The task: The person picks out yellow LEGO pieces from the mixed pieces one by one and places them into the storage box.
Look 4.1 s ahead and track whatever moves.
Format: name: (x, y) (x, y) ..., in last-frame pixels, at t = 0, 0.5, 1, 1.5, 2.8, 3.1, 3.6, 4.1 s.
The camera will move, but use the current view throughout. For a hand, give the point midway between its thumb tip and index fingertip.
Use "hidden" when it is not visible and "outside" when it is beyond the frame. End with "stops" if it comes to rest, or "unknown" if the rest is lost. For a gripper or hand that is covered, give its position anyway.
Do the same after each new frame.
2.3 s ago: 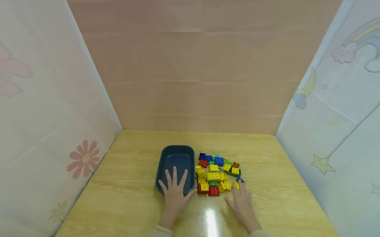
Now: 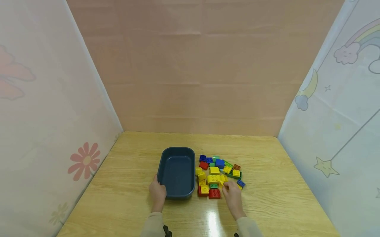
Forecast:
yellow square LEGO brick: (224, 185) (215, 183) (202, 184) (192, 185) (182, 193) (182, 194) (182, 190) (182, 189)
right hand: (226, 189) (217, 187) (206, 188) (195, 190) (185, 197) (185, 197) (185, 199) (190, 198)

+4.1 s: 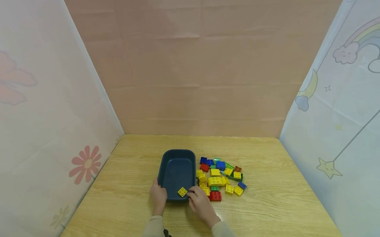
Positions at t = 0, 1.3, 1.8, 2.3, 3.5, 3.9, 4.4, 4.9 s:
yellow square LEGO brick: (206, 192) (204, 190) (203, 189) (195, 186) hidden (185, 193) stops
right hand: (190, 200) (203, 194) (204, 193) (195, 190) (187, 197) (187, 198) (186, 198) (195, 193)

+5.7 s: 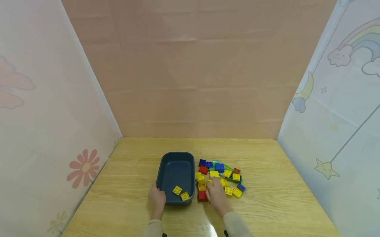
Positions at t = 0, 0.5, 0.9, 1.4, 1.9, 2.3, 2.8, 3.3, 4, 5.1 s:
long yellow LEGO brick: (214, 183) (213, 183) (213, 184) (213, 184) (212, 185) (212, 186) (211, 182) (204, 182) (187, 190) (171, 195)
right hand: (209, 188) (211, 186) (213, 189) (215, 189) (215, 190) (215, 191) (215, 187) (208, 186) (191, 196) (185, 205)

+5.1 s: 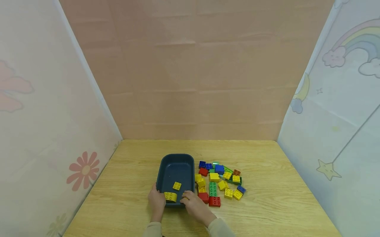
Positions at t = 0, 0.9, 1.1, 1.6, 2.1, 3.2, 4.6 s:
yellow square LEGO brick: (229, 194) (229, 194) (229, 194) (228, 192) (228, 191) (222, 184) (186, 190)
right hand: (184, 206) (201, 198) (210, 194) (225, 193) (227, 196) (223, 192) (187, 198)

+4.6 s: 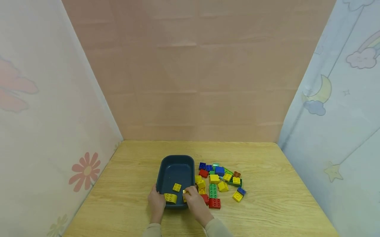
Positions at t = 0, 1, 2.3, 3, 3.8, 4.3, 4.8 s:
yellow square LEGO brick: (185, 192) (182, 200) stops
yellow square LEGO brick: (237, 197) (237, 197) (237, 197) hidden hidden (232, 193) (226, 191)
right hand: (187, 199) (187, 204) (215, 190) (236, 195) (237, 197) (236, 200) (228, 198)

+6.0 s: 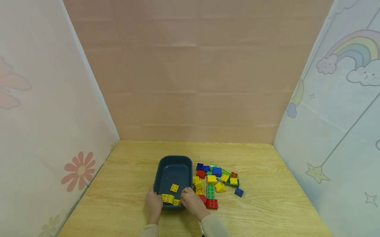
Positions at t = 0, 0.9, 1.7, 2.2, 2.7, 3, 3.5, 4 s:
yellow square LEGO brick: (233, 181) (233, 181) (233, 181) (233, 181) (233, 180) (233, 180) (233, 179) (230, 172)
right hand: (182, 204) (181, 212) (204, 187) (226, 181) (234, 184) (234, 183) (235, 184) (231, 177)

